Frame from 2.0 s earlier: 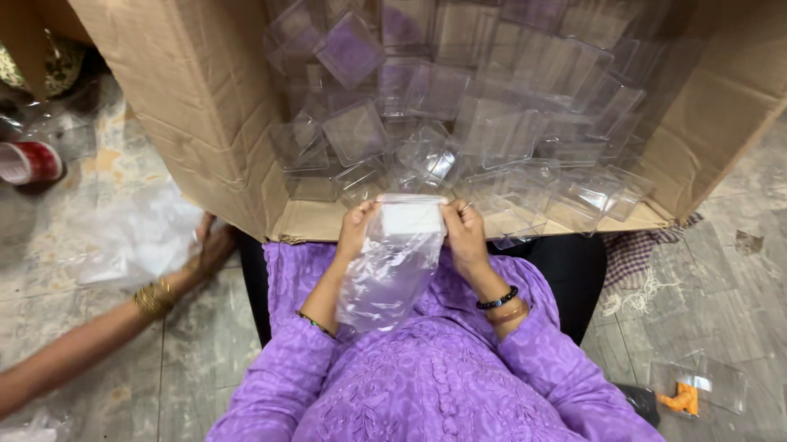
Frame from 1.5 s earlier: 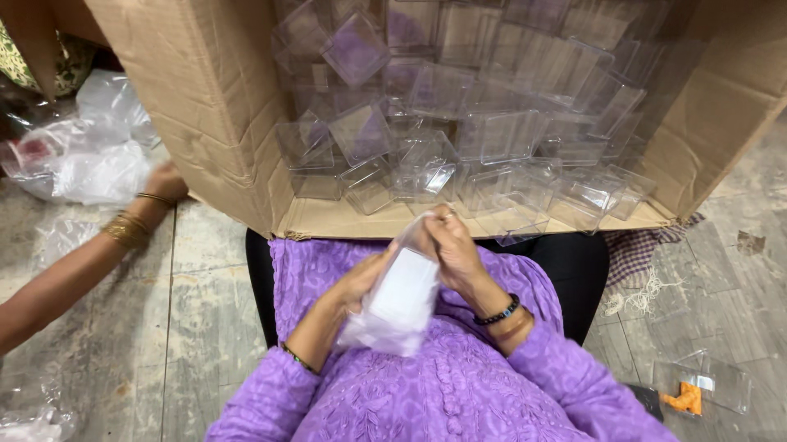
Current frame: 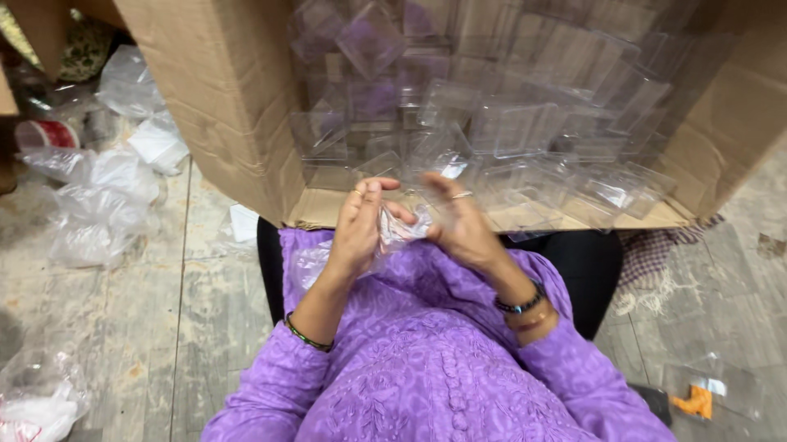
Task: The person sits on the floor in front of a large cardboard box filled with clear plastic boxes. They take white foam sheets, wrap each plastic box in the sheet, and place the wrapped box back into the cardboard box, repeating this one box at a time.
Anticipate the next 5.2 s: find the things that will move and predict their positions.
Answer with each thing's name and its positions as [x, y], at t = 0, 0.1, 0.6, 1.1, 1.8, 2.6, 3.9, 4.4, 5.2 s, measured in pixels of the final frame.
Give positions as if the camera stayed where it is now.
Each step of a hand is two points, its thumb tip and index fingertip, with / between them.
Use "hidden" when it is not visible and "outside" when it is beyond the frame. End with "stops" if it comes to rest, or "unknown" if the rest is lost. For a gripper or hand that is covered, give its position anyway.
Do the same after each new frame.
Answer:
clear box in a plastic bag: [391, 231] [405, 228] [401, 257] [423, 253] [421, 218] [321, 275] hidden hidden hidden
printed packet of milk bags: [37, 411] [37, 411] [37, 411] [37, 411] [37, 411] [37, 411] outside [117, 378] [375, 273]
left hand: [371, 185]/[393, 184] [378, 181]/[399, 179] [410, 210]/[402, 218] [409, 227]/[417, 245] [414, 193]/[417, 193] [308, 245]/[313, 249] [101, 392]/outside [100, 387]/[122, 389] [352, 255]/[306, 228]
right hand: [428, 222]/[434, 182] [422, 234]/[415, 198] [442, 222]/[439, 217] [460, 219]/[455, 233] [458, 178]/[461, 180] [368, 234]/[365, 244] [339, 279]/[341, 274] [341, 273]/[346, 270] [445, 244]/[439, 225]

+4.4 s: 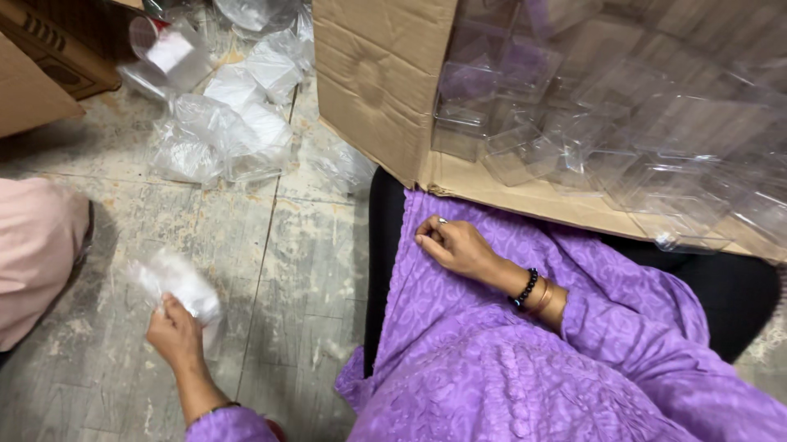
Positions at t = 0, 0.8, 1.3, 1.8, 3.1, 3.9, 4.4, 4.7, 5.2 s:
printed packet of milk bags: [181, 292] [549, 265] [531, 263] [434, 248] [427, 257] [413, 254] stops
left hand: [164, 296]/[181, 303] [437, 225]/[398, 187] [437, 218]/[426, 207] [339, 208]/[336, 207] [367, 208]/[346, 193] [332, 214]/[306, 225] [428, 244]/[385, 207] stops
right hand: [420, 241]/[423, 239] [536, 234]/[530, 213] [517, 246]/[512, 233] [443, 269]/[440, 222] [442, 251]/[451, 232] [457, 239]/[460, 221] [455, 239]/[461, 234] [462, 240]/[467, 234] [455, 244]/[465, 244]

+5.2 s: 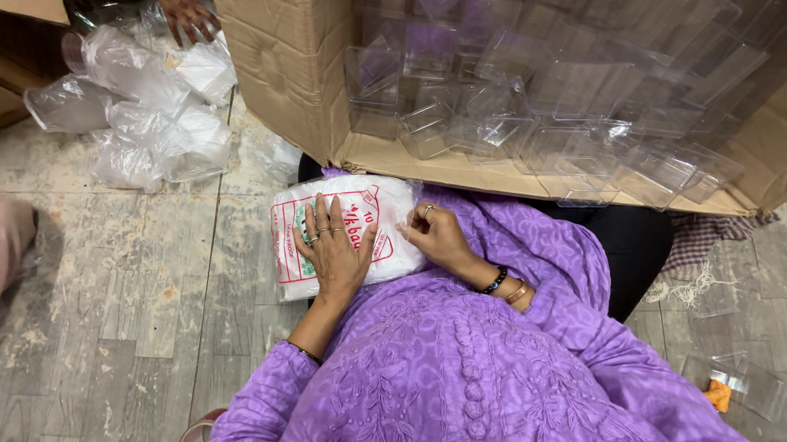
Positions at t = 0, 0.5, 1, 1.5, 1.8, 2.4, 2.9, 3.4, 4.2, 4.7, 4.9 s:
printed packet of milk bags: [347, 235] [352, 233] [345, 233] [343, 241] [345, 244] [260, 281] [250, 275] stops
stack of white plastic bags: hidden [425, 219] [401, 223] [402, 240] [423, 241] [493, 210] [476, 211] [459, 254] [639, 199] [416, 155] [433, 173]
left hand: [374, 227]/[332, 198] [376, 230]/[331, 196] [372, 229]/[330, 196] [397, 212]/[392, 166] [380, 208]/[393, 191] [254, 238]/[260, 220] [404, 206]/[415, 189] [484, 233]/[492, 229] [375, 208]/[385, 232] [434, 125]/[443, 147] [409, 108]/[420, 126]
right hand: [405, 228]/[415, 227] [433, 222]/[441, 199] [408, 251]/[404, 234] [435, 258]/[408, 248] [465, 233]/[448, 227] [584, 164]/[562, 157] [561, 183]/[549, 153] [504, 211]/[511, 217] [682, 213]/[687, 210] [502, 229]/[498, 232] [507, 240]/[507, 245]

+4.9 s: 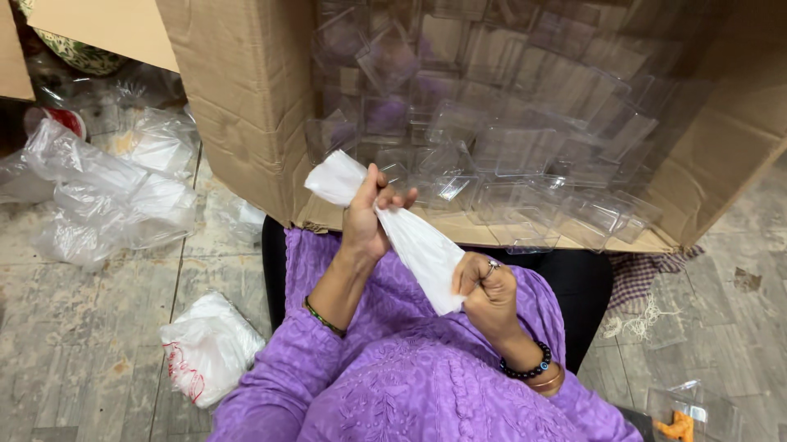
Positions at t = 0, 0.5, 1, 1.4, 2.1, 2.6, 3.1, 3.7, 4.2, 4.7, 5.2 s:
stack of white plastic bags: [396, 227] [409, 239] [434, 200] [378, 196] [426, 264] [603, 349] [613, 340] [438, 179] [408, 212] [407, 215] [408, 219]
left hand: [371, 169]/[382, 185] [367, 151]/[378, 136] [353, 189]/[399, 182] [362, 157]/[376, 167] [340, 149]/[346, 158] [343, 174]/[347, 183] [373, 190]/[378, 201] [450, 197]/[446, 185] [385, 166]/[409, 172] [392, 174]/[410, 175] [393, 182]/[405, 183]
right hand: [469, 287]/[468, 292] [471, 295]/[474, 303] [526, 247]/[536, 260] [471, 250]/[475, 227] [474, 309]/[471, 310] [586, 345]/[592, 353] [604, 335]/[614, 349] [468, 245]/[474, 238] [464, 267]/[475, 229] [448, 248]/[454, 248] [429, 291]/[440, 252]

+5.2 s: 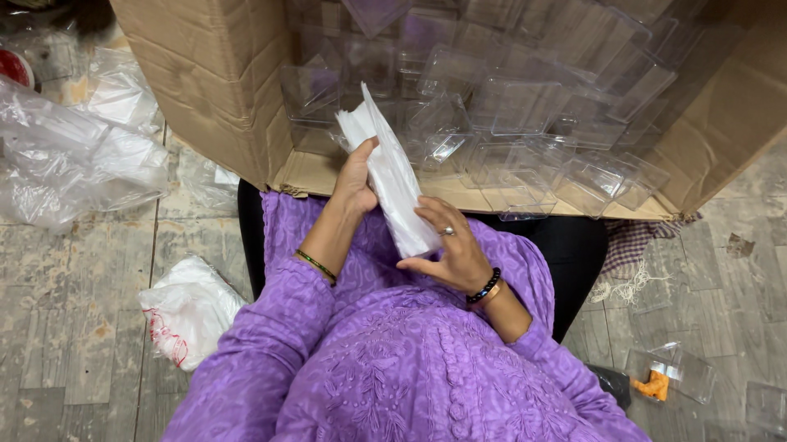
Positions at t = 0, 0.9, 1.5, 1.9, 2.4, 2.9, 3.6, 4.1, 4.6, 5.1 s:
stack of white plastic bags: [391, 178] [400, 185] [409, 195] [407, 241] [407, 250] [399, 242] [382, 254] [373, 76] [350, 28] [300, 230]
single clear plastic bag: hidden hidden hidden hidden hidden [433, 235] [435, 248] [423, 58] [425, 30] [370, 177]
clear plastic box: hidden hidden hidden hidden hidden hidden hidden hidden outside [373, 140]
left hand: [376, 138]/[390, 139] [378, 143]/[393, 143] [404, 170]/[405, 159] [406, 219]/[406, 210] [419, 220]/[411, 211] [417, 214]/[406, 205] [395, 211]/[396, 224] [395, 0]/outside outside [339, 207]/[330, 154]
right hand: [410, 253]/[422, 214] [460, 216]/[445, 207] [423, 185]/[421, 175] [428, 227]/[429, 216] [439, 219]/[439, 217] [433, 214]/[430, 224] [449, 202]/[447, 207] [475, 20]/[482, 12] outside [380, 205]/[373, 153]

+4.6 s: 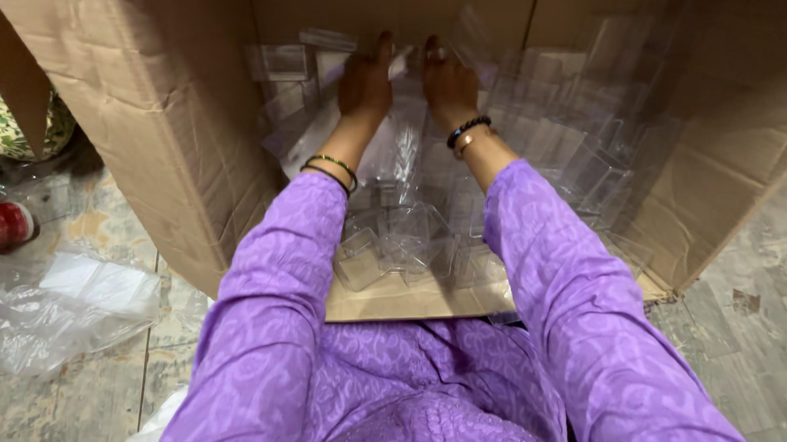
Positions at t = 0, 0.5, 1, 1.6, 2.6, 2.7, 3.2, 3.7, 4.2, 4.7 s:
stack of white plastic bags: [330, 138] [290, 350] [258, 398] [255, 395] [210, 429] [199, 419] [271, 403] [329, 364] [335, 362] [353, 379]
single clear plastic bag: [396, 138] [344, 335] [296, 384] [278, 382] [144, 345] [164, 344] stops
clear plastic box: [408, 68] [344, 296] [293, 355] [284, 354] [147, 339] [165, 338] stops
clear plastic box half: [359, 259] [359, 259] [359, 259] [359, 259] [356, 257] [360, 253] [314, 336] [337, 295] [357, 308] [380, 320]
clear plastic box half: hidden hidden hidden hidden hidden hidden [408, 251] [425, 252] [474, 262] [415, 302]
left hand: [382, 74]/[388, 22] [328, 321]/[316, 266] [271, 347]/[271, 303] [266, 319]/[274, 309] [145, 335]/[171, 330] [141, 323]/[167, 328] [267, 327]/[293, 303] [308, 278]/[319, 247] [316, 289]/[356, 254] [370, 315]/[370, 251]
right hand: [432, 71]/[432, 23] [371, 309]/[358, 258] [355, 316]/[345, 295] [335, 302]/[338, 314] [354, 275]/[351, 262] [375, 262]/[367, 249] [352, 358]/[342, 355] [405, 241]/[423, 240] [467, 263]/[475, 232] [405, 323]/[419, 265]

